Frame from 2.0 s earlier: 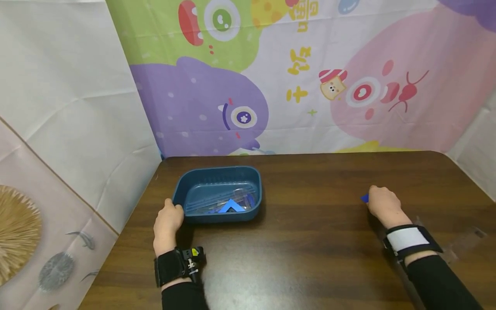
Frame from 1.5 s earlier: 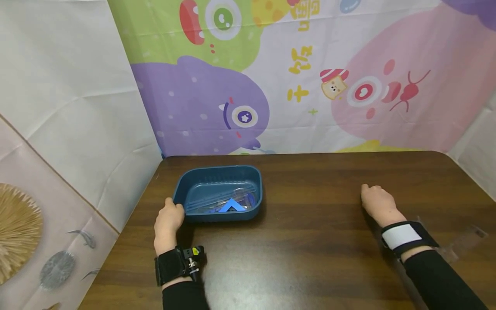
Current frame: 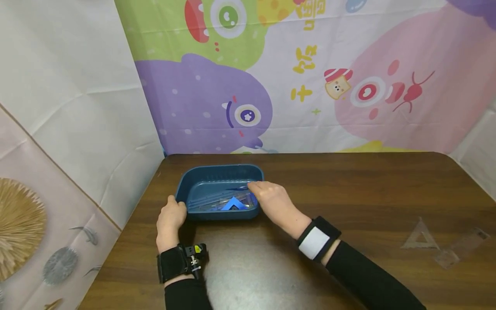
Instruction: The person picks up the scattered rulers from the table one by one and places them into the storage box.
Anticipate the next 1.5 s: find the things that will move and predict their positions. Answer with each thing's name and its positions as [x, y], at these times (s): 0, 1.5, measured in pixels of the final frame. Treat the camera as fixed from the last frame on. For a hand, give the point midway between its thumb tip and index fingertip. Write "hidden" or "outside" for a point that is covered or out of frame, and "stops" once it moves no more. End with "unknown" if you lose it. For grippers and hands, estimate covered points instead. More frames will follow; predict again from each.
small blue plastic ruler: [239, 189] [237, 207]
right hand: [250, 186] [287, 178]

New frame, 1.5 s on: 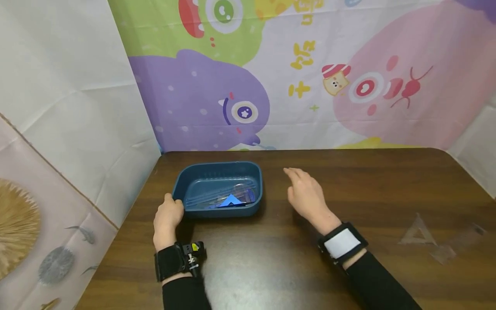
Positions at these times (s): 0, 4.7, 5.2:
clear triangular set square: [419, 233] [400, 227] [400, 226]
right hand: [284, 176] [399, 233] [399, 233]

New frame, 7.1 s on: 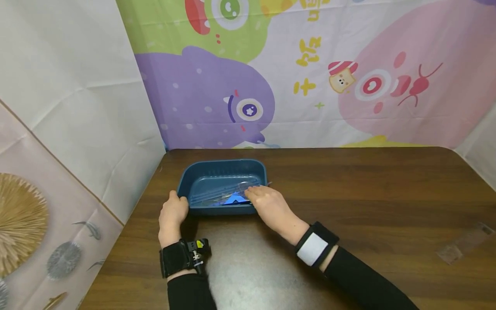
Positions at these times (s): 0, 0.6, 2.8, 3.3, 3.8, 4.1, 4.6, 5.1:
clear straight ruler: [466, 243] [466, 243] hidden hidden [401, 206] [355, 185] [248, 179] hidden
right hand: [247, 192] [269, 187] unknown

